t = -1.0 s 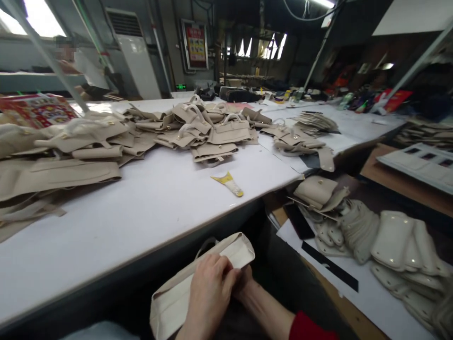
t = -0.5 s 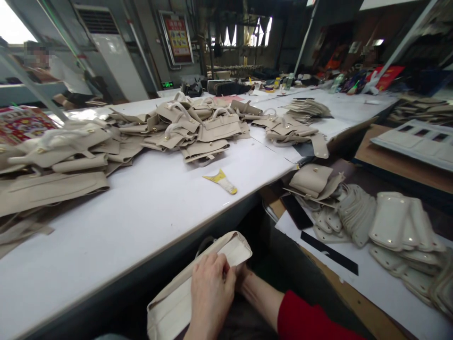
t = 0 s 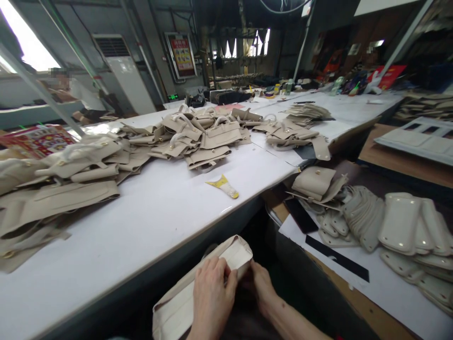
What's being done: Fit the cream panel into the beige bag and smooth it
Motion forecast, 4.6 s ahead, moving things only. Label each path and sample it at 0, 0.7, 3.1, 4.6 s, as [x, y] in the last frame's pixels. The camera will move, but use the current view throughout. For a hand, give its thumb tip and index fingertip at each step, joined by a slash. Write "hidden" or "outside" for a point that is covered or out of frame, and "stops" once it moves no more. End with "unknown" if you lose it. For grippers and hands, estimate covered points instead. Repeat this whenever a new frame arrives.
beige handbag: [198, 288] [198, 293] [203, 283] [216, 274]
yellow scraper tool: [224, 186] [224, 186] [219, 185] [254, 242]
left hand: [231, 270]/[229, 280] [224, 282]/[226, 291] [121, 276]/[144, 273] [244, 262]/[256, 251]

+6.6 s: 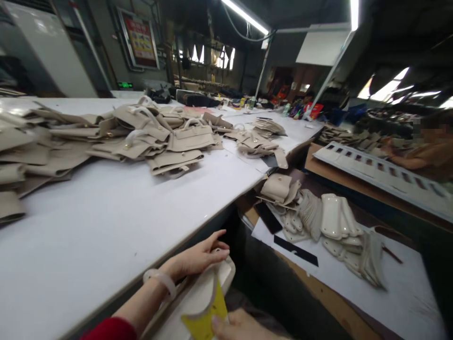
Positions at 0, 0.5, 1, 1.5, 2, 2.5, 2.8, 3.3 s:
beige handbag: [195, 302] [191, 312] [201, 300] [205, 294] [203, 302] stops
yellow scraper tool: [211, 317] [209, 275] [208, 245] [203, 247] [224, 239] [238, 233] [224, 243] [226, 245]
left hand: [226, 255]/[224, 233] [212, 254]/[218, 256] [209, 252]/[215, 265] [213, 252]/[221, 265] [214, 255]/[212, 277] [214, 253]/[209, 244] [212, 253]/[204, 238] [213, 252]/[217, 249]

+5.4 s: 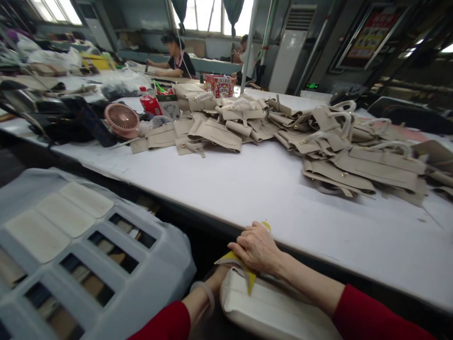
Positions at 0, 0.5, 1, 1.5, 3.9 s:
yellow scraper tool: [243, 262] [239, 266] [237, 269] [246, 273] [228, 339]
right hand: [229, 245]/[243, 253] [216, 259]/[232, 256] [217, 259]/[231, 258] [223, 263]/[237, 263] [227, 320]/[205, 337]

